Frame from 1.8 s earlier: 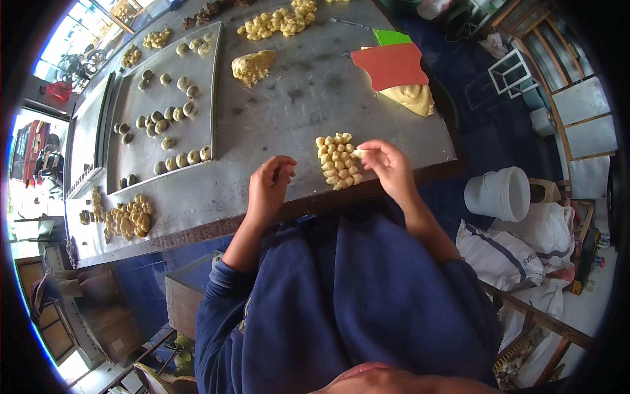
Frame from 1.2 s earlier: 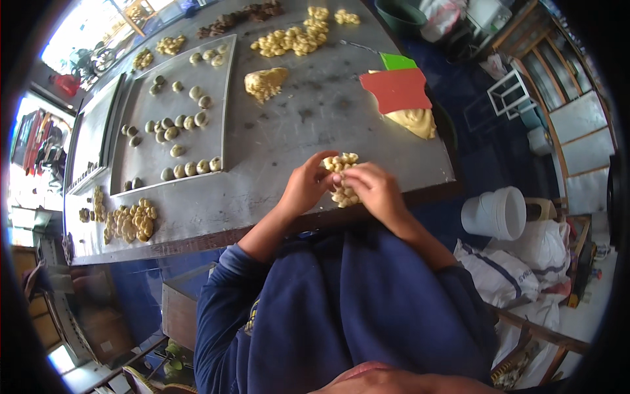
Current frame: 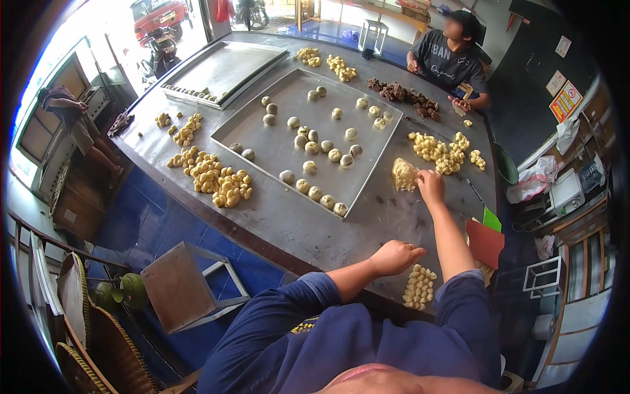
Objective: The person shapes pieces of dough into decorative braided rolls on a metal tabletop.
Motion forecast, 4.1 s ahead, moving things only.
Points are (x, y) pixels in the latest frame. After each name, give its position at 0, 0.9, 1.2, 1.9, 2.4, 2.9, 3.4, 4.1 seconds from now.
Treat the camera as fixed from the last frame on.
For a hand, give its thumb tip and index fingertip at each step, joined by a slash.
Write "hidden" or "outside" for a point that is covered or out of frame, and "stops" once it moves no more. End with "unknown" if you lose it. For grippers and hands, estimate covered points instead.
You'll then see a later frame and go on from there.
left hand: (415, 257)/(423, 252) (419, 254)/(426, 247) (428, 248)/(436, 241) (423, 247)/(429, 242) (419, 242)/(423, 239) (410, 266)/(415, 261) (409, 263)/(411, 260) (417, 242)/(423, 239)
right hand: (418, 180)/(418, 173) (446, 250)/(445, 243) (445, 266)/(445, 258) (442, 270)/(439, 263) (426, 267)/(429, 262) (417, 272)/(421, 270) (412, 280)/(414, 278) (414, 287)/(413, 282)

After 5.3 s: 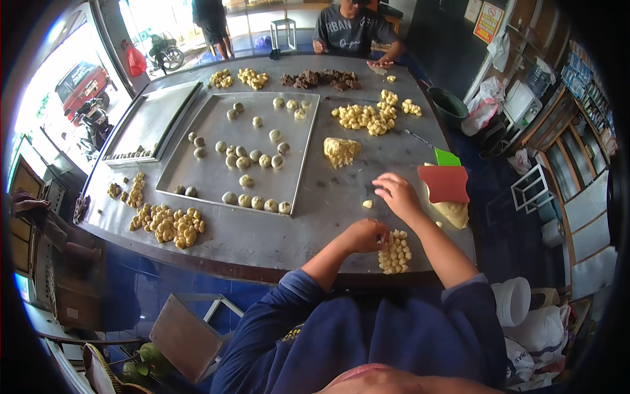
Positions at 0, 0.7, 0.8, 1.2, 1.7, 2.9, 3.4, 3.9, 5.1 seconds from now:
left hand: (383, 246)/(382, 240) (382, 220)/(382, 220) (384, 221)/(384, 218) (378, 220)/(381, 215) (369, 208)/(370, 202) (373, 234)/(377, 233) (373, 236)/(376, 228) (366, 236)/(371, 229) (379, 243)/(382, 238)
right hand: (377, 192)/(377, 183) (354, 159)/(351, 151) (356, 160)/(354, 154) (356, 165)/(357, 164) (403, 221)/(402, 219) (396, 262)/(395, 260) (393, 252)/(394, 249) (396, 242)/(394, 239) (398, 231)/(399, 227)

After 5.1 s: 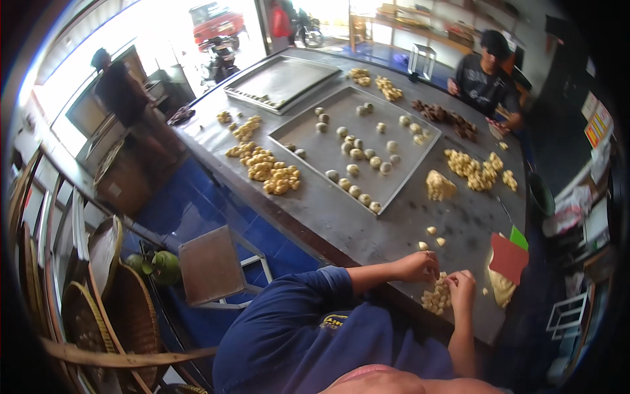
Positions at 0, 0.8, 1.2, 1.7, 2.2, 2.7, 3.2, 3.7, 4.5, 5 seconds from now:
small yellow dough ball: hidden (438, 240) (431, 243) (423, 246) stops
small yellow dough ball: hidden hidden hidden hidden hidden hidden hidden (421, 265) (419, 255) (417, 248)
left hand: (430, 279)/(435, 275) (426, 253)/(434, 249) (429, 256)/(431, 252) (420, 248)/(421, 244) (415, 243)/(423, 239) (422, 292)/(426, 286) (419, 296)/(425, 287) (420, 270)/(423, 270) (415, 263)/(420, 258) (408, 278)/(418, 263)
right hand: (449, 278)/(452, 275) (441, 214)/(443, 200) (430, 206)/(431, 191) (429, 199)/(429, 195) (438, 215)/(439, 214) (451, 291)/(453, 288) (444, 289)/(445, 287) (441, 295)/(444, 293) (450, 261)/(451, 257) (439, 202)/(440, 199)

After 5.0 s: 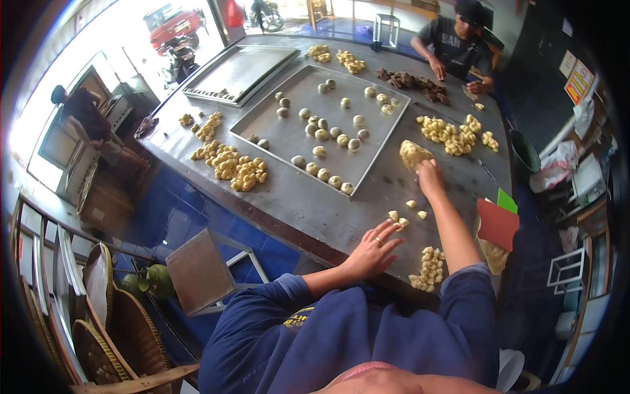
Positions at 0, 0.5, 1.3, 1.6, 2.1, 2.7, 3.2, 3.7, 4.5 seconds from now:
small yellow dough ball: hidden hidden hidden hidden hidden hidden (448, 254) (457, 251) (455, 242)
left hand: (393, 257)/(401, 240) (395, 261)/(400, 254) (406, 282)/(412, 274) (406, 284)/(410, 271) (409, 267)/(414, 257) (407, 258)/(410, 249) (407, 249)/(409, 251) (413, 245)/(419, 241) (410, 280)/(410, 274)
right hand: (418, 171)/(418, 168) (426, 196)/(427, 193) (429, 287)/(432, 285) (436, 278)/(438, 275) (438, 268)/(440, 265) (436, 254)/(441, 252) (444, 254)/(446, 248) (454, 248)/(453, 242) (436, 253)/(439, 247)

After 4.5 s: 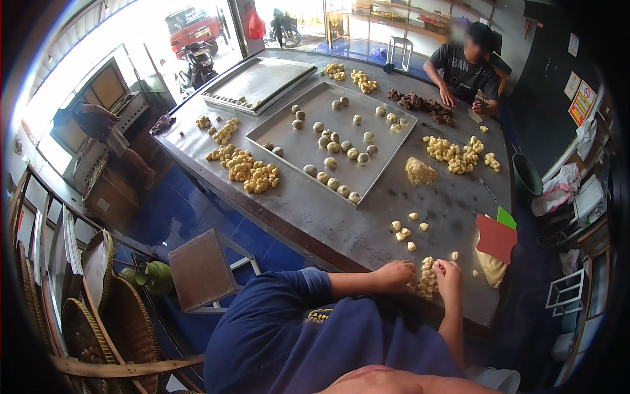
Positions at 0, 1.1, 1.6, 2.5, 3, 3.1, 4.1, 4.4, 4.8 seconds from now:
left hand: (410, 291)/(410, 285) (409, 261)/(420, 255) (415, 253)/(426, 245) (418, 247)/(420, 247) (409, 257)/(426, 248) (410, 255)/(426, 249) (417, 263)/(420, 262) (416, 255)/(419, 255) (415, 255)/(423, 252)
right hand: (436, 267)/(439, 262) (455, 262)/(453, 257) (445, 266)/(446, 259) (440, 265)/(439, 258) (447, 268)/(445, 258) (450, 265)/(446, 259) (443, 272)/(446, 266) (448, 267)/(445, 263) (458, 268)/(456, 262)

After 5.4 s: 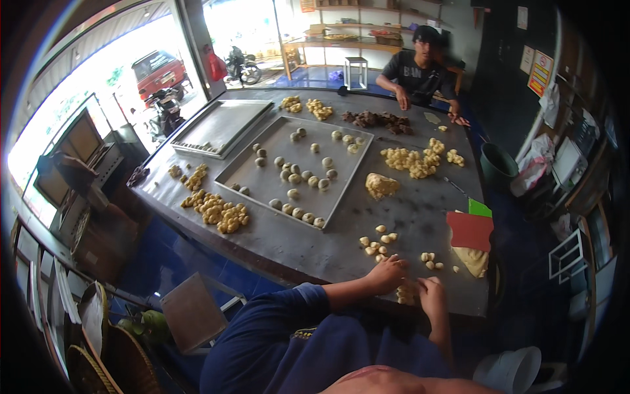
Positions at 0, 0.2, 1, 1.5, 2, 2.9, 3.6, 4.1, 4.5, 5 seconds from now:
left hand: (403, 282)/(404, 276) (403, 286)/(403, 281) (395, 269)/(399, 266) (393, 270)/(398, 264) (395, 289)/(397, 284) (396, 275)/(402, 270) (386, 260)/(389, 250) (385, 279)/(386, 275) (385, 265)/(387, 265) (391, 272)/(397, 268)
right hand: (421, 286)/(422, 278) (418, 289)/(419, 284) (422, 276)/(422, 269) (432, 274)/(429, 268) (418, 295)/(420, 287) (426, 278)/(424, 272) (430, 271)/(432, 261) (409, 279)/(411, 271) (423, 276)/(423, 267) (427, 279)/(426, 272)

